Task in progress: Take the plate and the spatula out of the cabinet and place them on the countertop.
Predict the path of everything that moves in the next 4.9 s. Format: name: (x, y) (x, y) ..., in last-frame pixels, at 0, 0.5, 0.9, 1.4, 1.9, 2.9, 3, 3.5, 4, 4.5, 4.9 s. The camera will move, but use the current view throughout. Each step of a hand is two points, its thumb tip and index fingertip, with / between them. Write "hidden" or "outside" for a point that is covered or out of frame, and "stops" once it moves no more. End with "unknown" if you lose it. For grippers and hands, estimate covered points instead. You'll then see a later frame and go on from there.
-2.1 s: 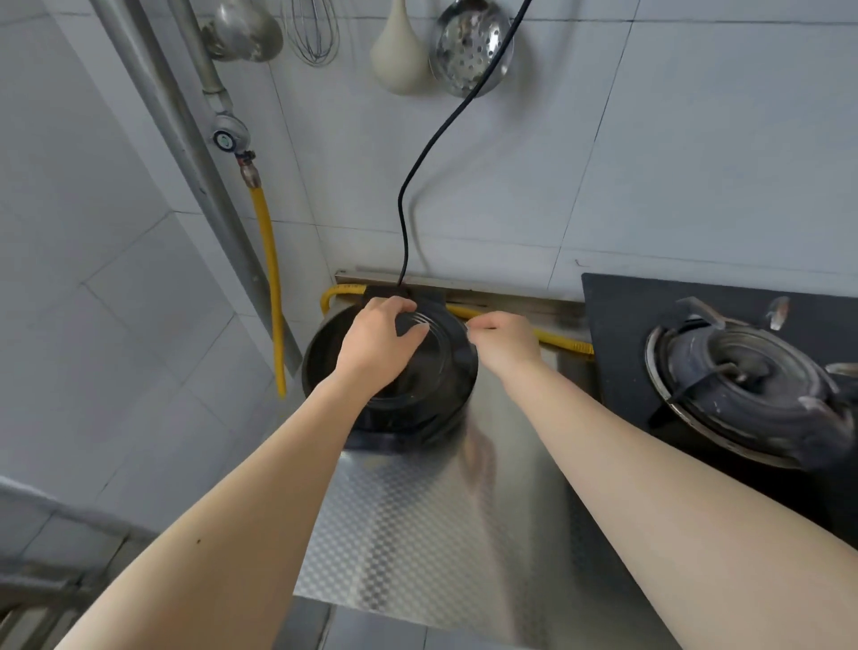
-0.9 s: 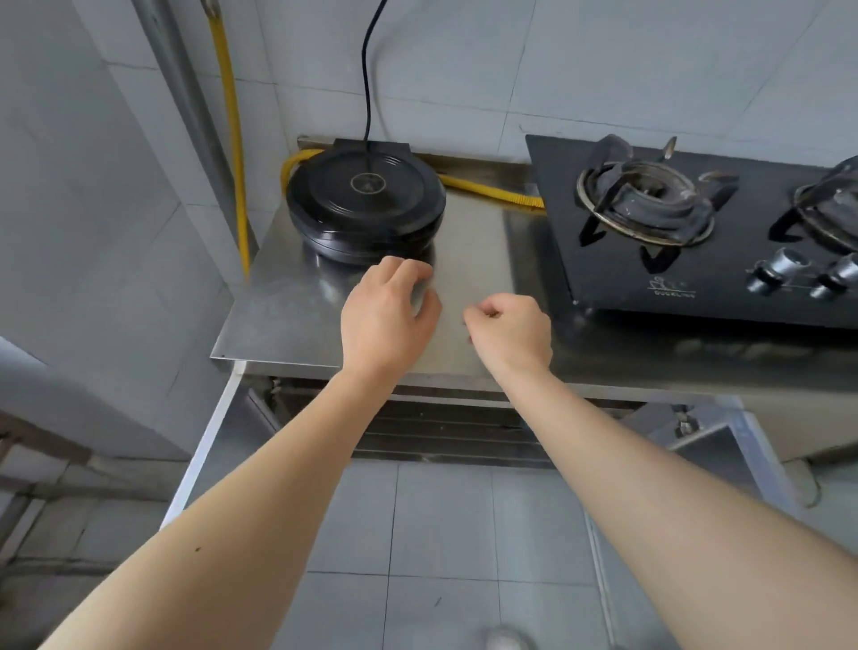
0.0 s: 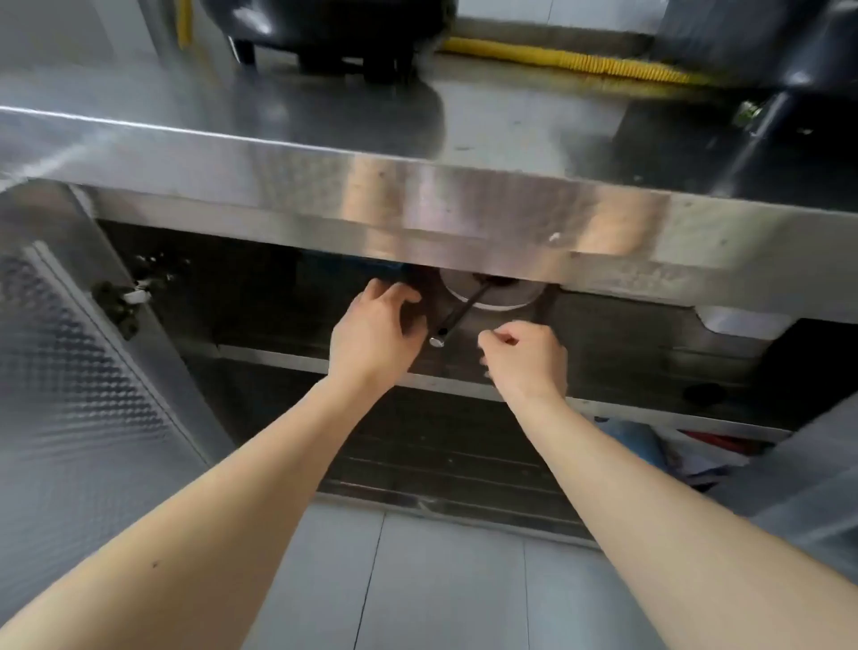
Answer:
white plate: (492, 285) (492, 285) (493, 279) (470, 296) (377, 351) outside outside outside (549, 31) (545, 72) (543, 76)
metal spatula: (466, 307) (466, 307) (477, 299) (465, 321) (387, 393) outside outside outside (582, 60) (565, 93) (560, 125)
left hand: (423, 313)/(419, 291) (435, 294)/(421, 293) (430, 289)/(420, 285) (421, 295)/(401, 295) (330, 365)/(332, 372) outside outside outside (489, 4)/(486, 41) (501, 50)/(496, 73) (501, 35)/(496, 77)
right hand: (484, 329)/(476, 346) (513, 320)/(509, 322) (506, 303)/(507, 295) (496, 326)/(493, 322) (429, 376)/(433, 367) unknown

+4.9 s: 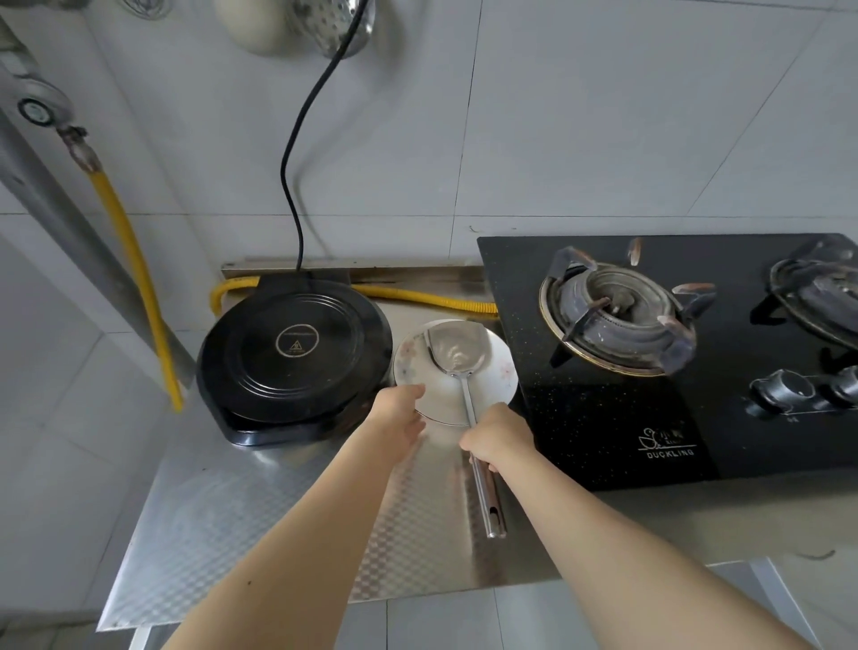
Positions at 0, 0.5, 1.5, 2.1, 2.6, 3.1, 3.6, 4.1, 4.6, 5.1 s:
black electric griddle: (295, 358) (295, 358) (306, 356) (310, 362) (311, 370) (304, 380) (304, 377) (307, 356) stops
metal spatula: (471, 409) (475, 426) stops
left hand: (425, 390)/(424, 395) (272, 317)/(259, 285) (262, 383)/(203, 359) (255, 313)/(204, 297) (263, 336)/(227, 324) (254, 348)/(221, 335) (252, 340)/(211, 323) (273, 314)/(239, 276) (295, 358)/(279, 316) (284, 547)/(258, 482)
right hand: (468, 442)/(480, 431) (388, 364)/(399, 351) (328, 384)/(369, 320) (330, 324)/(376, 284) (330, 333)/(365, 286) (320, 345)/(356, 296) (318, 341)/(359, 293) (341, 306)/(359, 282) (345, 364)/(345, 348) (358, 549)/(340, 520)

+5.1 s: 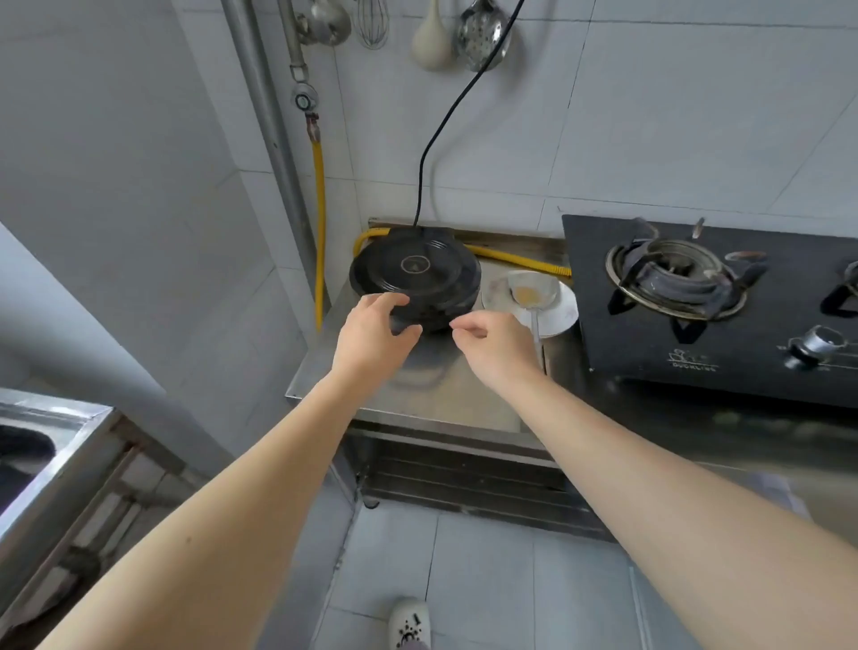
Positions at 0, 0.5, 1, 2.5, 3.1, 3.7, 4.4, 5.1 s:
beige and steel cabinet door: (319, 536) (319, 536) (319, 536) (363, 457) (391, 465) stops
beige and steel cabinet door: (677, 596) (677, 596) (677, 596) (677, 596) outside (742, 612) (633, 496) (623, 495)
left hand: (418, 321)/(407, 292) (317, 449)/(305, 420) (256, 505)/(240, 479) (525, 474)/(529, 463) (810, 573)/(784, 529) (694, 517)/(690, 497) (514, 451)/(512, 453) (517, 428)/(504, 437)
right hand: (459, 323)/(449, 317) (367, 444)/(356, 439) (303, 494)/(296, 489) (708, 529)/(686, 511) (849, 593)/(855, 590) (755, 577)/(748, 574) (576, 484)/(574, 453) (582, 459)/(573, 461)

